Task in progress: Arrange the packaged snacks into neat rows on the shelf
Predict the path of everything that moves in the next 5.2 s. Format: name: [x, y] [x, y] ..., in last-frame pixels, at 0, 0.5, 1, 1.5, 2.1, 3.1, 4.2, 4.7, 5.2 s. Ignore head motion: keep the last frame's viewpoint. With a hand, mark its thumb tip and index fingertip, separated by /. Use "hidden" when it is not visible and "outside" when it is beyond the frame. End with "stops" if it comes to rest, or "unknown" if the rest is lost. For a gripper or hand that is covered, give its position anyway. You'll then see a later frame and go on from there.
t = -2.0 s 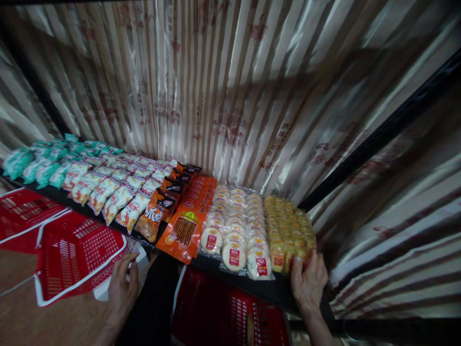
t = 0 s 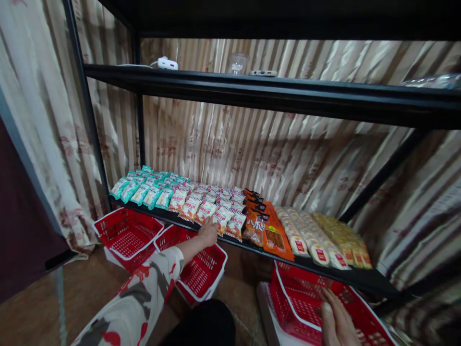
left hand: [215, 236]/[217, 225] [184, 214]/[188, 209] [178, 207]/[182, 202] [180, 205]/[186, 196] [185, 197]/[187, 192] [184, 197]/[187, 191] [185, 195]/[186, 189] [189, 194]/[191, 190] [197, 210]/[200, 202]
right hand: [324, 309]/[320, 290] [238, 217]/[237, 211] [203, 195]/[203, 194] [190, 189]/[187, 187] [193, 186]/[191, 184] [197, 184]/[195, 185] [195, 180]/[194, 184] [203, 183]/[203, 184] unknown

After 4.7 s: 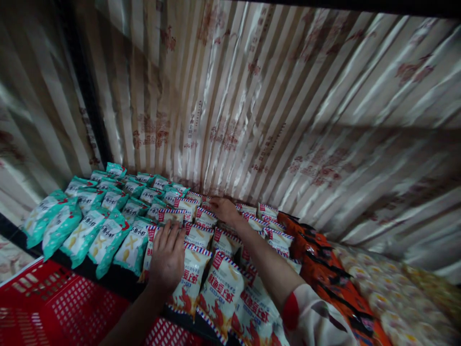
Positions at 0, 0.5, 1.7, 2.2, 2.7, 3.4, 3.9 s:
left hand: [180, 245]/[185, 230] [198, 294]/[205, 269] [193, 287]/[197, 263] [184, 283]/[184, 258] [183, 276]/[179, 249] [184, 275]/[178, 247] [180, 270]/[174, 245]

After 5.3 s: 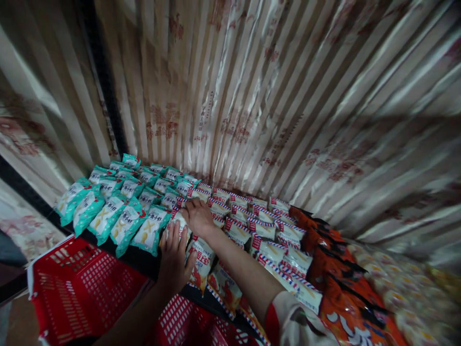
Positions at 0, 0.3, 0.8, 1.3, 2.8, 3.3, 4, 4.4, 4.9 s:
left hand: [192, 250]/[187, 229] [199, 254]/[198, 231] [209, 259]/[208, 237] [208, 258]/[207, 237] [206, 257]/[208, 236] [206, 256]/[209, 238] [220, 273]/[223, 251] [241, 309]/[250, 286] [235, 298]/[242, 276]
right hand: [182, 210]/[184, 208] [204, 200]/[204, 197] [219, 226]/[216, 227] [210, 219]/[208, 218] [225, 202]/[222, 203] [219, 198]/[220, 203] [249, 208]/[244, 208] [235, 224]/[233, 223] [231, 221]/[227, 221]

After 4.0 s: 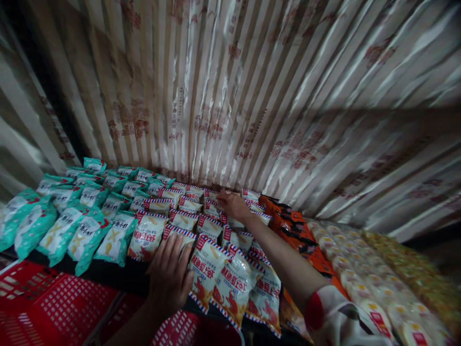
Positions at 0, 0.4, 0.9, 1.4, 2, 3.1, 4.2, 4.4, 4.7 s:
left hand: [190, 269]/[192, 247] [211, 299]/[218, 276] [206, 290]/[211, 268] [208, 282]/[213, 262] [209, 283]/[213, 262] [210, 282]/[213, 262] [210, 282]/[213, 262] [209, 282]/[212, 263] [210, 284]/[214, 267]
right hand: [220, 201]/[216, 202] [207, 219]/[205, 218] [203, 216]/[200, 216] [205, 214]/[203, 215] [213, 206]/[214, 206] [216, 197]/[215, 199] [214, 201]/[214, 200] [222, 199]/[220, 198] [236, 212]/[231, 211]

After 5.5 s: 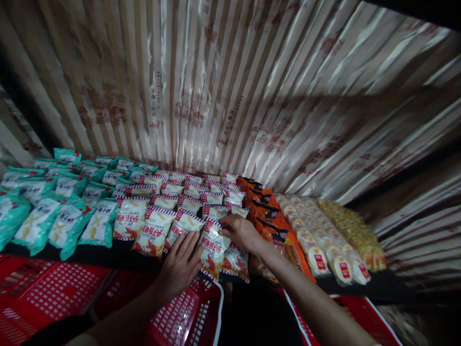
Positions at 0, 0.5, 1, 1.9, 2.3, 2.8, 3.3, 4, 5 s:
left hand: [201, 262]/[205, 244] [207, 267]/[213, 249] [207, 264]/[213, 245] [207, 263]/[213, 245] [208, 263]/[213, 245] [209, 264]/[214, 246] [209, 182]/[212, 185] [207, 181]/[210, 183] [211, 176]/[214, 176]
right hand: [220, 231]/[220, 226] [215, 226]/[214, 227] [221, 211]/[217, 207] [218, 197]/[215, 196] [213, 194]/[211, 195] [211, 193]/[209, 196] [225, 183]/[222, 185] [219, 183]/[217, 184] [219, 177]/[219, 180]

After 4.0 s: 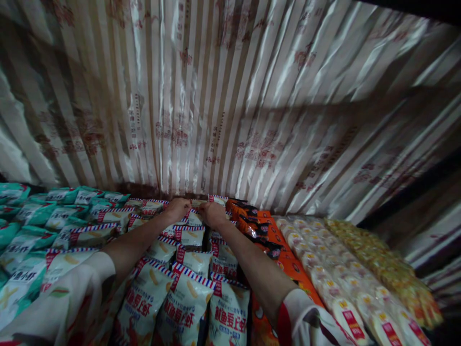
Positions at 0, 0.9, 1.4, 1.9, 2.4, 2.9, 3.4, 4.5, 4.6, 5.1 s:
white shrimp snack bag with striped edges: [228, 317] [228, 317] [228, 317] [228, 317] [228, 317] [222, 299] [216, 298] [216, 293] [214, 290] [211, 288]
left hand: [188, 208]/[192, 211] [195, 200]/[199, 199] [199, 204]/[198, 201] [200, 205]/[198, 200] [205, 206]/[208, 209] outside outside outside outside outside
right hand: [201, 211]/[201, 212] [201, 203]/[203, 205] [196, 206]/[194, 202] [198, 203]/[196, 201] [221, 221]/[216, 212] [251, 332]/[237, 298] outside/[232, 341] outside outside outside/[232, 329]

